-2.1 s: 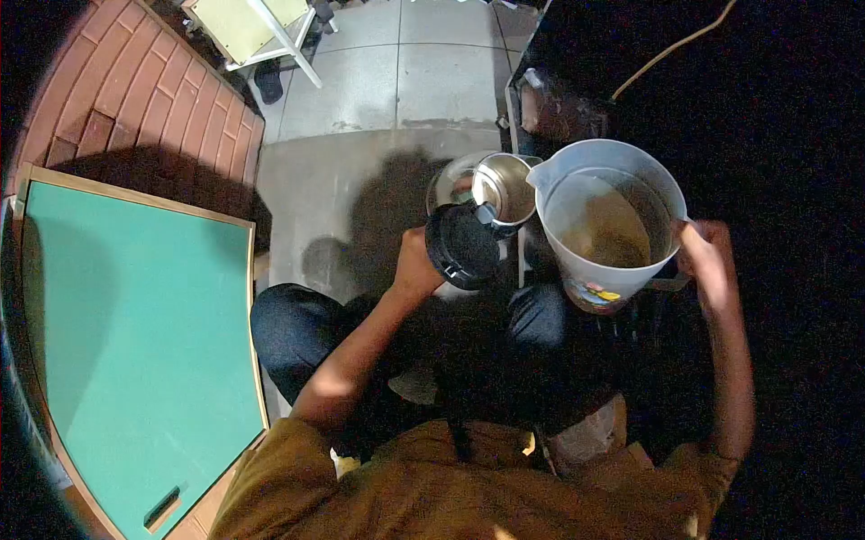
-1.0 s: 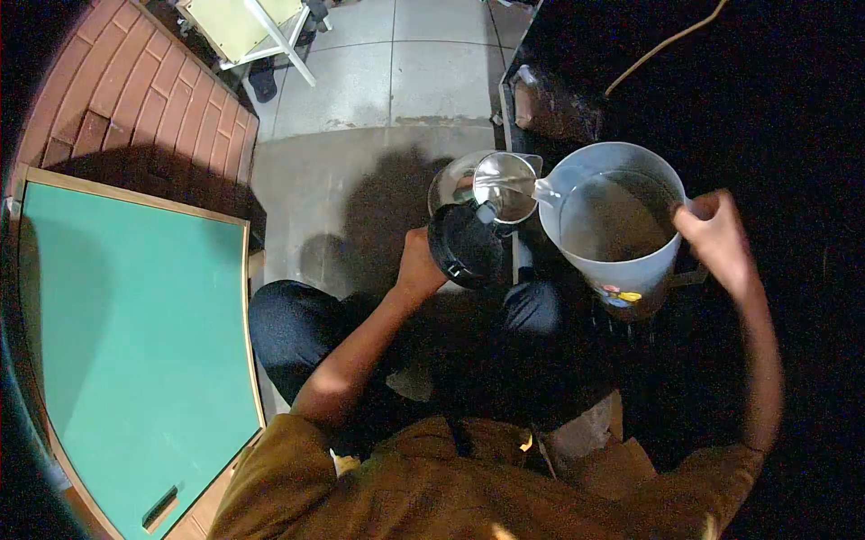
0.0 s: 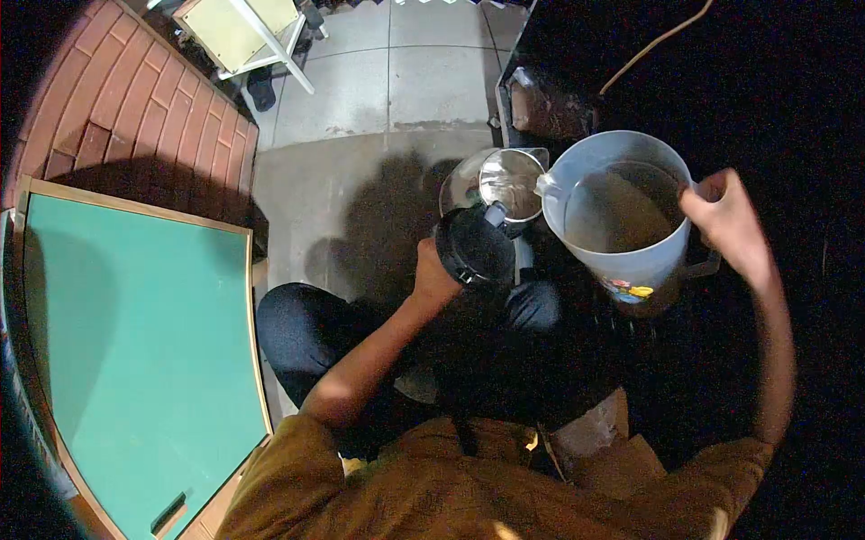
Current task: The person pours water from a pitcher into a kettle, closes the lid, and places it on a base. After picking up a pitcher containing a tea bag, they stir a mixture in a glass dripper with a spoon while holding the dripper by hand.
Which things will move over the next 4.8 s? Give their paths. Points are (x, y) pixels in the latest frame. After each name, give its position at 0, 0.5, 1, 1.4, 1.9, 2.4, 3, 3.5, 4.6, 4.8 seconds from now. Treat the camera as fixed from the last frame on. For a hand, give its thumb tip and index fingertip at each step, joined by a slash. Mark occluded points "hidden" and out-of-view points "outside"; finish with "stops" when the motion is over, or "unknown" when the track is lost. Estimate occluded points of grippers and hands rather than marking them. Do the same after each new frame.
plastic pitcher with flower print: (623, 221) (624, 220) (629, 218) (641, 218) (646, 210) (648, 208) (658, 204) (663, 206) stops
right hand: (679, 189)/(701, 190) (683, 183)/(708, 186) (692, 179)/(714, 181) (700, 174)/(725, 177) (710, 163)/(732, 165) (711, 156)/(733, 159) (715, 153)/(742, 160) (722, 152)/(747, 155) (719, 140)/(747, 144) (719, 142)/(748, 148)

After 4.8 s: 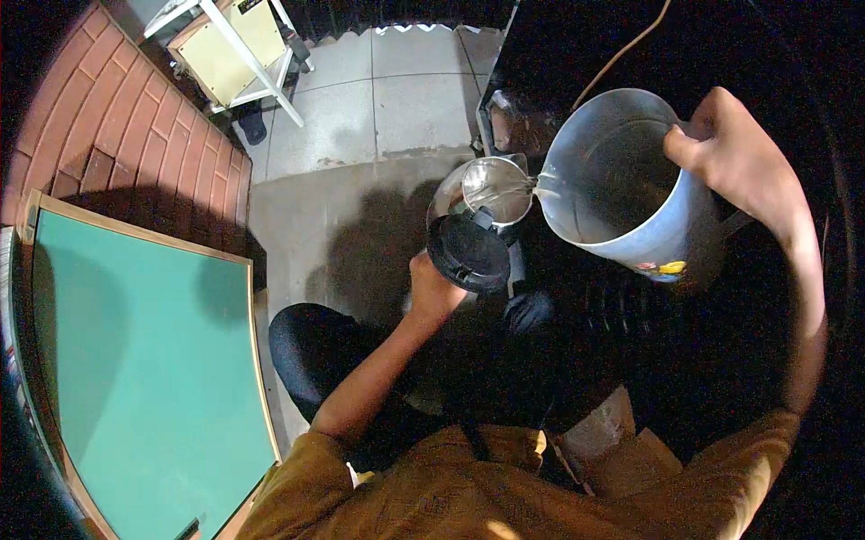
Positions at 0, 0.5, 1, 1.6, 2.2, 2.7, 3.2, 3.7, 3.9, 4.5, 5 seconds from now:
steel electric kettle with black lid: (477, 212) (479, 211) (486, 207) (489, 207) (493, 207) (494, 204) (488, 203) (487, 190) (489, 186) (495, 191) (510, 203)
plastic pitcher with flower print: (630, 190) (629, 188) (632, 183) (637, 190) (645, 183) (651, 187) (641, 179) (640, 188) (637, 200) (597, 212) (580, 226)
left hand: (478, 262)/(469, 248) (479, 263)/(470, 250) (488, 263)/(478, 246) (490, 263)/(478, 255) (489, 257)/(477, 254) (493, 256)/(481, 252) (491, 257)/(478, 250) (491, 244)/(477, 238) (486, 243)/(474, 238) (485, 238)/(461, 211) (494, 251)/(470, 220)
right hand: (671, 129)/(702, 130) (666, 130)/(700, 131) (667, 122)/(701, 121) (677, 136)/(707, 134) (684, 124)/(714, 121) (680, 118)/(719, 114) (675, 108)/(713, 105) (710, 164)/(714, 170) (717, 191)/(707, 223) (621, 233)/(612, 249) (603, 243)/(594, 260)

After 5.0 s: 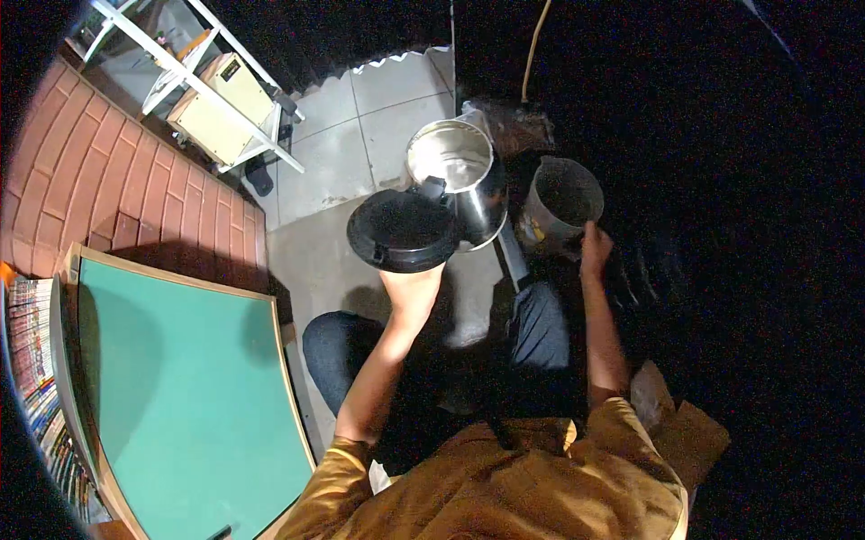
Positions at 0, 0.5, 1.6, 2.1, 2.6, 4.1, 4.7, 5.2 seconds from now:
steel electric kettle with black lid: (453, 193) (462, 191) (450, 179) (457, 185) (472, 199) hidden hidden hidden
plastic pitcher with flower print: (561, 207) (562, 202) (578, 200) (578, 200) (578, 200) (578, 200) hidden hidden
left hand: (449, 238)/(421, 216) (454, 235)/(424, 213) (452, 227)/(439, 232) (454, 232)/(439, 233) (467, 241)/(451, 247) unknown
right hand: (590, 218)/(587, 237) (590, 216)/(590, 227) (463, 129)/(492, 120) (479, 141)/(480, 118) (494, 153)/(495, 129) unknown

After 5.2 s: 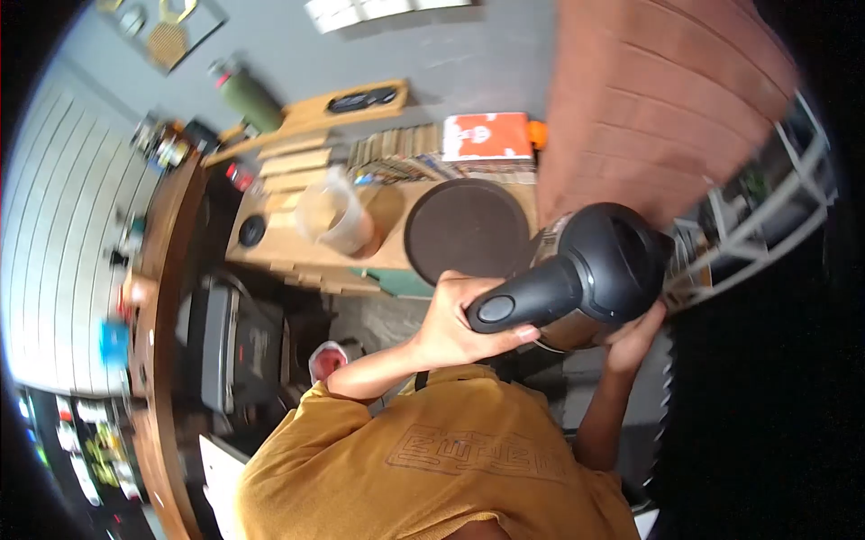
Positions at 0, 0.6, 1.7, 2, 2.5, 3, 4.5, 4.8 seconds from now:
steel electric kettle with black lid: (592, 279) (310, 255) (196, 243) (206, 237) (212, 229) (224, 226) stops
left hand: (534, 332)/(526, 307) (281, 319)/(275, 309) (191, 261)/(192, 269) (208, 251)/(205, 259) (222, 233)/(219, 240) (230, 228)/(228, 236) (251, 257)/(241, 251) (254, 256)/(242, 250)
right hand: (658, 295)/(640, 259) (402, 230)/(393, 210) (199, 210)/(197, 220) (212, 211)/(210, 217) (215, 194)/(213, 209) (229, 198)/(233, 205) (229, 234)/(233, 222) (239, 228)/(238, 217)

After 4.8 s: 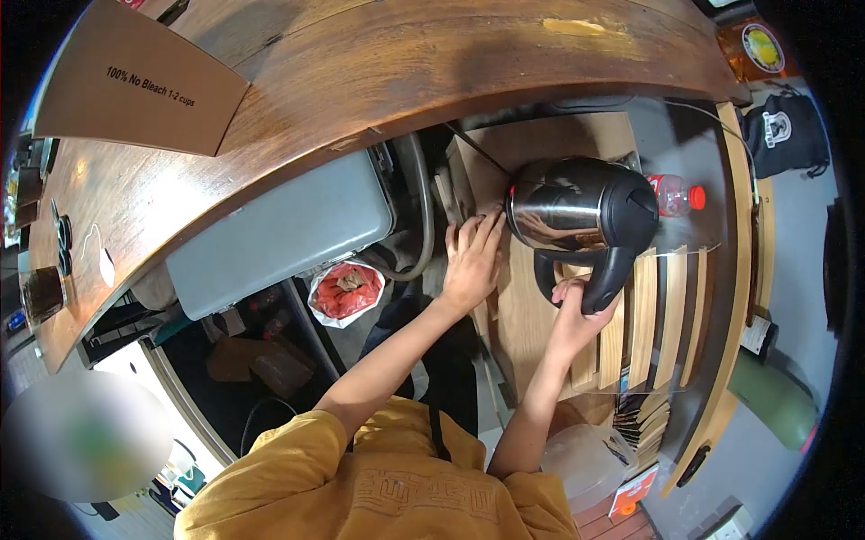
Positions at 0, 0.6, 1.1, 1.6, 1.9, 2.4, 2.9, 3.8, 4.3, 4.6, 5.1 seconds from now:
clear plastic pitcher with tea bag: (584, 462) (584, 462) (584, 462) (584, 462) (584, 462) (583, 461) (603, 449) (615, 440) stops
left hand: (498, 255)/(502, 217) (497, 256)/(503, 217) (465, 314)/(471, 285) (511, 382)/(511, 364) (549, 444)/(555, 421) (576, 499)/(583, 459) (595, 479)/(606, 444) (604, 485)/(618, 453) outside outside outside
right hand: (576, 280)/(600, 264) (609, 272)/(624, 264) (652, 297)/(654, 286) (587, 465)/(608, 459) outside (596, 503)/(599, 493) (614, 498)/(618, 487) (613, 531)/(615, 525) outside outside outside

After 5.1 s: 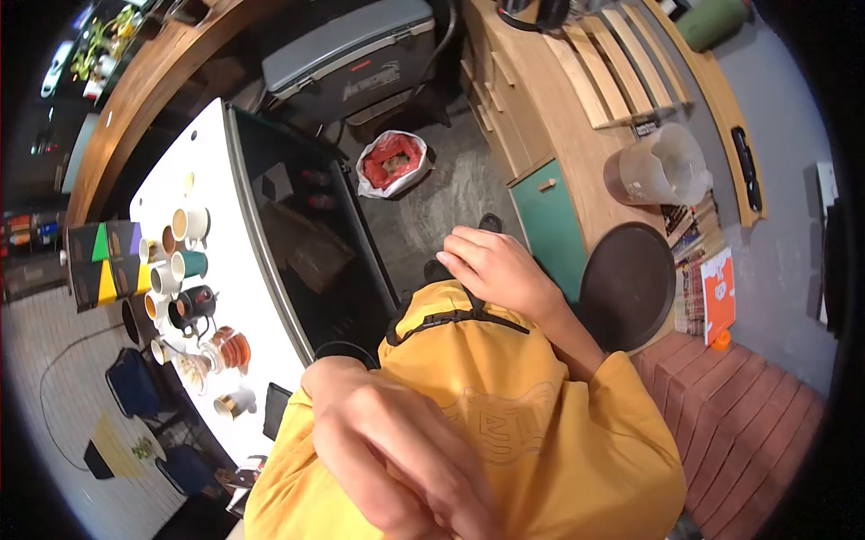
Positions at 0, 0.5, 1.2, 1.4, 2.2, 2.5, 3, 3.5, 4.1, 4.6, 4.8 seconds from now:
metal spoon: hidden hidden (180, 360) (180, 360) (180, 356) (182, 354) (182, 359) (184, 364) (186, 356) (195, 346) (195, 346)
left hand: outside (275, 220)/(313, 227) (228, 371)/(249, 367) (239, 393)/(242, 392) (234, 378)/(224, 403) (234, 372)/(219, 402) (228, 366)/(211, 395) (225, 355)/(215, 381) (233, 350)/(221, 368) (234, 352)/(217, 367) (230, 352)/(212, 367)
right hand: (448, 256)/(458, 254) (371, 197)/(377, 193) (232, 333)/(240, 328) (209, 345)/(216, 339) (185, 350)/(184, 335) (186, 356)/(186, 343) (180, 358)/(182, 352) (184, 363)/(179, 366) (178, 359)/(179, 355) (174, 328)/(186, 325) (180, 299)/(194, 290)

